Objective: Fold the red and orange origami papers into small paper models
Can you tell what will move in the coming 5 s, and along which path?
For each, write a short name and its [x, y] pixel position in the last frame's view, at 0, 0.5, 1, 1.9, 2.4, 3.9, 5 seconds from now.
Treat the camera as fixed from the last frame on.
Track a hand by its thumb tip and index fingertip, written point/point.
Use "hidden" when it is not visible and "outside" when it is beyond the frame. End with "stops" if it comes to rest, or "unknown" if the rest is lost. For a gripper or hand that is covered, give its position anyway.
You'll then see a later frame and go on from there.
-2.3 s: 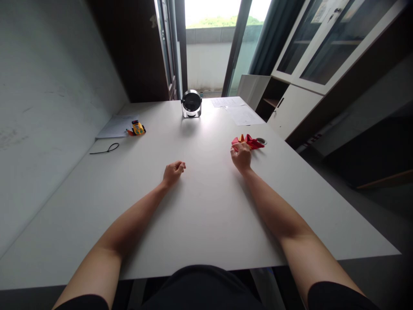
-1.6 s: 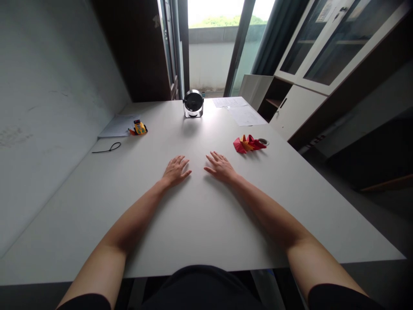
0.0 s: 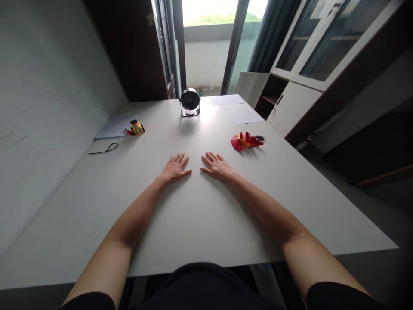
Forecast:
red origami paper: [236, 143] [236, 143] [235, 141] [226, 141] [202, 149] [189, 166] [200, 169]
right hand: [201, 169]/[202, 156] [234, 148]/[234, 148] [232, 148]/[232, 148] [227, 146]/[231, 143] [211, 154]/[209, 154] [200, 162]/[198, 163] [205, 157]/[203, 158]

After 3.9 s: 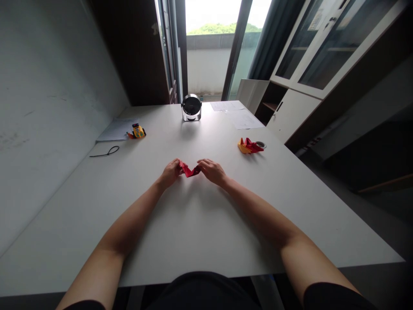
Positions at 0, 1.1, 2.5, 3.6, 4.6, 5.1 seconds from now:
red origami paper: [189, 171] [200, 175] [185, 174] [192, 175] [190, 170] [190, 164]
left hand: [181, 160]/[181, 166] [199, 177]/[201, 180] [187, 168]/[185, 168] [193, 167]/[194, 168] [186, 163]/[185, 163] [181, 162]/[180, 161]
right hand: [200, 167]/[198, 168] [205, 162]/[203, 163] [192, 180]/[190, 182] [193, 171]/[194, 166] [197, 170]/[193, 162] [199, 166]/[197, 164]

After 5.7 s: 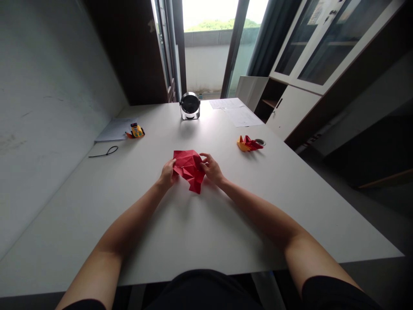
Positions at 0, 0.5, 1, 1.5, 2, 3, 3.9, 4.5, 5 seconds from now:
red origami paper: [189, 169] [189, 170] [188, 170] [190, 168] [189, 174] [193, 172] [168, 169] [154, 167] [150, 162]
left hand: [177, 159]/[178, 161] [179, 160]/[178, 160] [179, 160]/[177, 158] [176, 157]/[175, 156] [174, 162]/[173, 158] [178, 168]/[180, 168] unknown
right hand: [201, 163]/[199, 156] [203, 166]/[199, 163] [195, 168]/[199, 169] [205, 162]/[205, 165] [208, 163]/[208, 165] [210, 161]/[211, 163] [190, 174]/[187, 160] [197, 165]/[195, 160] [240, 147]/[240, 142]

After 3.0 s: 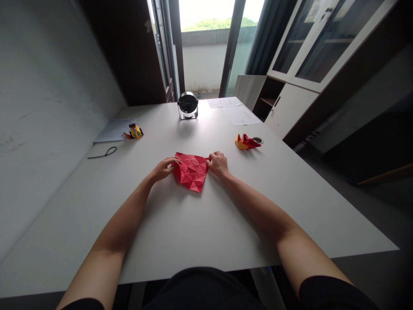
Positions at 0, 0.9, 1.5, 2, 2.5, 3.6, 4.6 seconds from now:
red origami paper: [190, 171] [166, 169] [153, 167] [148, 162] stops
orange origami paper: [240, 143] [240, 143] [240, 143] [238, 142] [212, 148] [193, 167] [197, 158]
right hand: [208, 160]/[209, 162] [187, 173]/[185, 159] [195, 164]/[193, 160] [237, 146]/[238, 141] [219, 153]/[217, 153] [196, 165]/[198, 167] [210, 150]/[210, 152]

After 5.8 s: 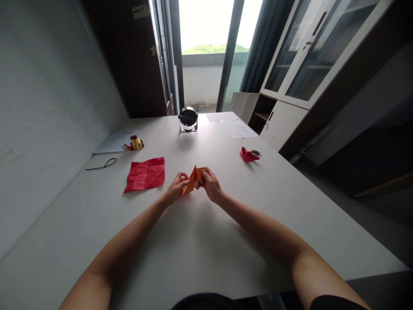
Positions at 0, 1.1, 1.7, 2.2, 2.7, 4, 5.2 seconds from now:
left hand: [190, 180]/[188, 178] [189, 178]/[187, 175] [194, 184]/[191, 178] [183, 175]/[184, 172] [180, 172]/[182, 172] unknown
right hand: [202, 170]/[202, 175] [192, 182]/[190, 174] [197, 178]/[197, 175] [202, 174]/[201, 169] [199, 176]/[198, 175] [204, 173]/[204, 176] [203, 172]/[202, 175]

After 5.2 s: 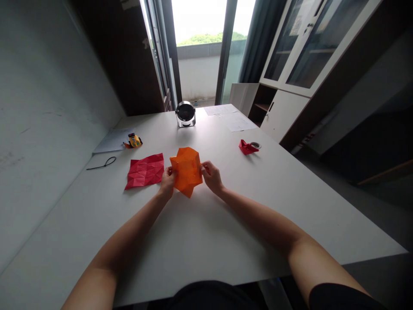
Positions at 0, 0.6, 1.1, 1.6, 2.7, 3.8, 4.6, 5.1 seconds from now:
orange origami paper: [187, 171] [172, 165] [146, 171] [146, 169] stops
red origami paper: [245, 146] [245, 146] [245, 146] [245, 146] [244, 147] [244, 147] [194, 171] [198, 173]
left hand: [179, 169]/[176, 168] [154, 160]/[152, 160] [134, 161]/[134, 162] [141, 155]/[131, 151] [158, 171]/[162, 169] [151, 169]/[143, 163] [189, 172]/[189, 174] [196, 176]/[195, 178]
right hand: [202, 167]/[202, 169] [199, 165]/[200, 168] [190, 176]/[191, 179] [190, 177]/[191, 180] [250, 151]/[253, 149] [244, 155]/[245, 153] [201, 172]/[199, 172] [200, 170]/[201, 174]

